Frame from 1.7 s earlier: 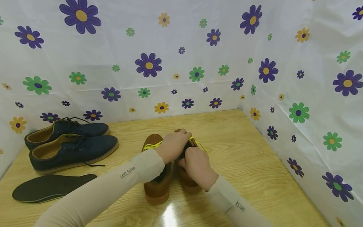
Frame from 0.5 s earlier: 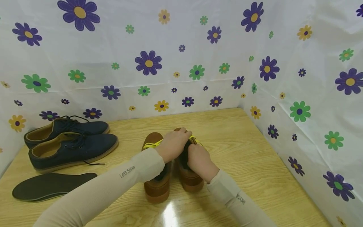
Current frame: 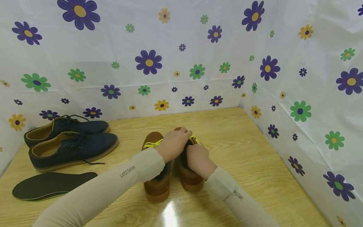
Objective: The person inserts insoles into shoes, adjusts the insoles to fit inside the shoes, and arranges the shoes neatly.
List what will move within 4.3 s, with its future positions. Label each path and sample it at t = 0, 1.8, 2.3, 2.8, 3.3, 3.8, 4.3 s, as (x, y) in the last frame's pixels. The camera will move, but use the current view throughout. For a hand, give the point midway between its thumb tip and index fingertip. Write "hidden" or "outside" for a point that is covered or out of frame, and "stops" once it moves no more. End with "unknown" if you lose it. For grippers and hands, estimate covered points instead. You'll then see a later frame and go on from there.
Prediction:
left hand: (183, 137) (183, 137) (182, 137) (181, 140) (178, 141) (178, 146) (156, 136)

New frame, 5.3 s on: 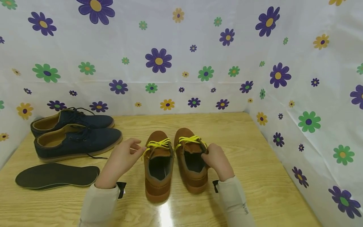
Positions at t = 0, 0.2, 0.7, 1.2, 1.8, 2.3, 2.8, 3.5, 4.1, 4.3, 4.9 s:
brown shoe with yellow laces: (191, 161) (193, 159) (201, 155) (206, 152) (208, 149) stops
brown shoe with yellow laces: (158, 166) (158, 166) (158, 166) (158, 166) (158, 166) (159, 166) (162, 161) (176, 151) (182, 149) stops
left hand: (140, 143) (140, 143) (141, 143) (141, 144) (144, 148) (148, 161) (150, 153) (164, 144) (170, 142) stops
right hand: (198, 155) (200, 154) (207, 151) (213, 148) (214, 145) (212, 145) (213, 144) (213, 134) (206, 138) (206, 138) (205, 130)

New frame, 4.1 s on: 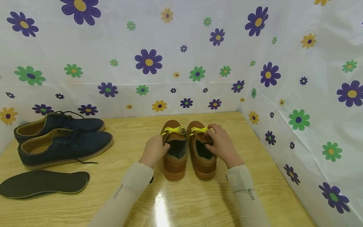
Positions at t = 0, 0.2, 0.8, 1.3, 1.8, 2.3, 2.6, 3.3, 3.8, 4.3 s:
left hand: (162, 144) (162, 144) (160, 145) (162, 146) (138, 155) (68, 135) (26, 131) (23, 142) stops
right hand: (199, 139) (198, 138) (197, 131) (198, 135) (192, 136) stops

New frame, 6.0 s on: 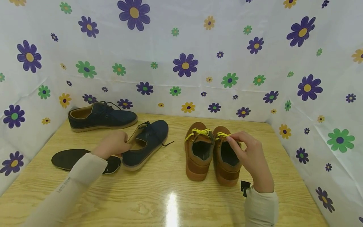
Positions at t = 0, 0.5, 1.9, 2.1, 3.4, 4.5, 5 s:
navy blue shoe: (145, 144) (157, 146) (172, 149) (173, 149) (169, 153) stops
left hand: (125, 145) (139, 150) (155, 154) (157, 155) (71, 137) (60, 150) (61, 142)

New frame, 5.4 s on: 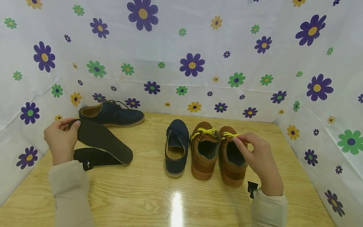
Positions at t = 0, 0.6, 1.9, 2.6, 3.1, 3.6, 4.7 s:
black insole: (101, 138) (129, 132) (168, 134) (183, 134) (199, 136) (203, 151) (201, 148)
left hand: (79, 120) (110, 110) (134, 111) (143, 113) (152, 117) (176, 146) (179, 144)
right hand: (226, 138) (224, 139) (197, 136) (203, 139) (215, 139) (213, 147) (215, 142)

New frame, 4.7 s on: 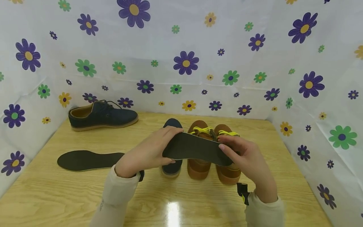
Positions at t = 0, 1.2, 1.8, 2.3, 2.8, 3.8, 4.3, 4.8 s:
black insole: (197, 148) (197, 135) (209, 141) (206, 143) (204, 144) (186, 174) (179, 163) (176, 159)
left hand: (174, 144) (168, 126) (168, 144) (168, 140) (167, 136) (167, 133) stops
right hand: (211, 142) (195, 140) (204, 137) (200, 138) (199, 139) (177, 161) (170, 152) (167, 148)

